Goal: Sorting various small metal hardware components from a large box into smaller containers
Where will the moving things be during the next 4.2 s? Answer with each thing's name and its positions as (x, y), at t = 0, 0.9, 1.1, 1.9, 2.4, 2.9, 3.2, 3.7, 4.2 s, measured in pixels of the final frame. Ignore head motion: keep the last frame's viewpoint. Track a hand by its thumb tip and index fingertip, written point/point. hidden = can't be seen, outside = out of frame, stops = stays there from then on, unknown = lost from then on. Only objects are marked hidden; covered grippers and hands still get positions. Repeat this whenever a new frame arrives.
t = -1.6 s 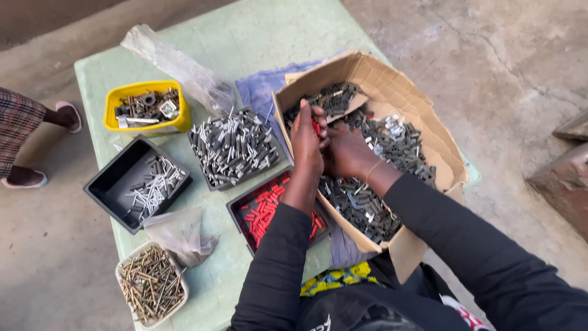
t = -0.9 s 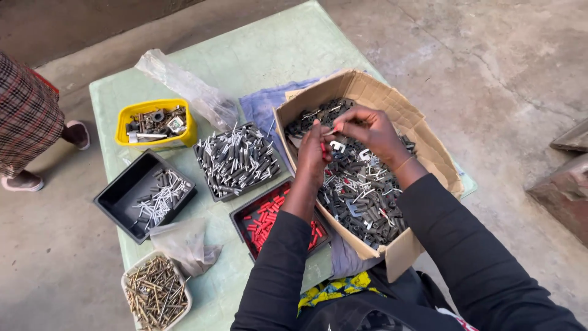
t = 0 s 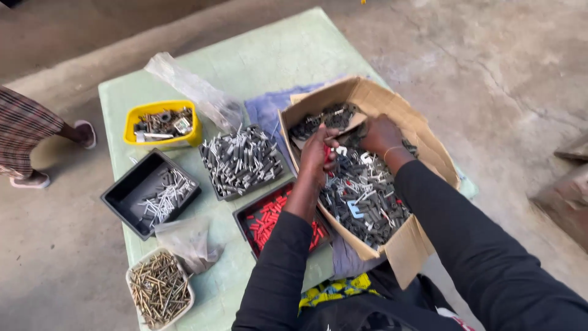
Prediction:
handful of red plastic plugs: (328, 154) (329, 149) (325, 151) (328, 146) (265, 206) hidden hidden hidden hidden
left hand: (322, 126)/(336, 133) (322, 122)/(340, 130) (318, 123)/(336, 131) (317, 116)/(329, 138) (249, 185)/(266, 193) (261, 194)/(264, 178) (281, 198)/(280, 189) (280, 201)/(291, 216) (327, 191)/(275, 113)
right hand: (357, 140)/(366, 130) (363, 137)/(358, 132) (357, 138)/(365, 137) (340, 136)/(335, 133) (327, 168)/(326, 167) (311, 166)/(303, 151) (341, 194)/(340, 189) (307, 153)/(324, 89) (326, 146)/(363, 63)

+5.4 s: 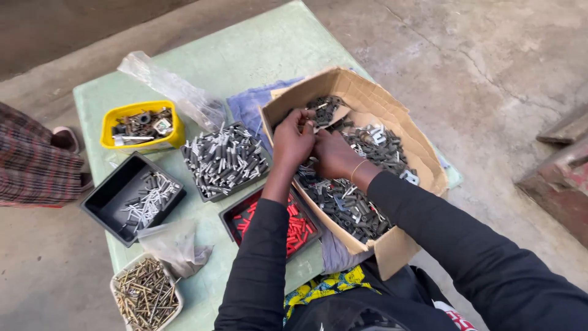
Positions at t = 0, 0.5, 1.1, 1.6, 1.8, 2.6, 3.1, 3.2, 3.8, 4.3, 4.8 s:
small black plug with red insert: hidden (315, 130) (333, 131) (333, 129) stops
left hand: (310, 123)/(314, 114) (308, 124)/(314, 116) (331, 132)/(332, 127) (326, 126)/(329, 121) (325, 124)/(328, 120) (333, 129)/(330, 120) (336, 129)/(333, 123) (337, 130)/(334, 124) (338, 130)/(334, 128) (333, 128)/(329, 127) (333, 129)/(332, 125)
right hand: (314, 165)/(316, 159) (318, 160)/(319, 149) (335, 138)/(336, 128) (337, 134)/(335, 127) (336, 132)/(333, 125) (338, 126)/(335, 128) (344, 124)/(343, 129) (344, 123)/(343, 129) (347, 125)/(344, 127) (339, 127)/(336, 120) (339, 130)/(340, 120)

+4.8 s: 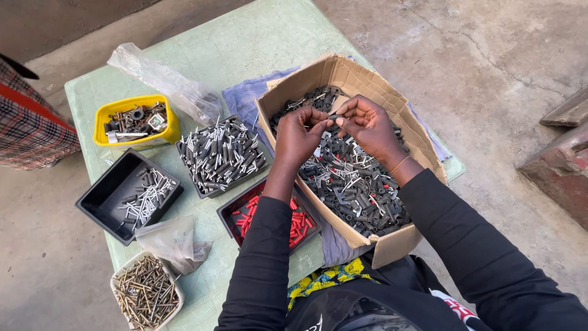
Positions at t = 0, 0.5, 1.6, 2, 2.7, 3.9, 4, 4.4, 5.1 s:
right hand: (336, 121)/(337, 110) (335, 123)/(338, 116) (334, 123)/(337, 111) (331, 125)/(330, 112) (334, 123)/(337, 111) (339, 112)/(338, 110) (339, 112)/(337, 113) (341, 114)/(340, 119) (344, 110)/(343, 114)

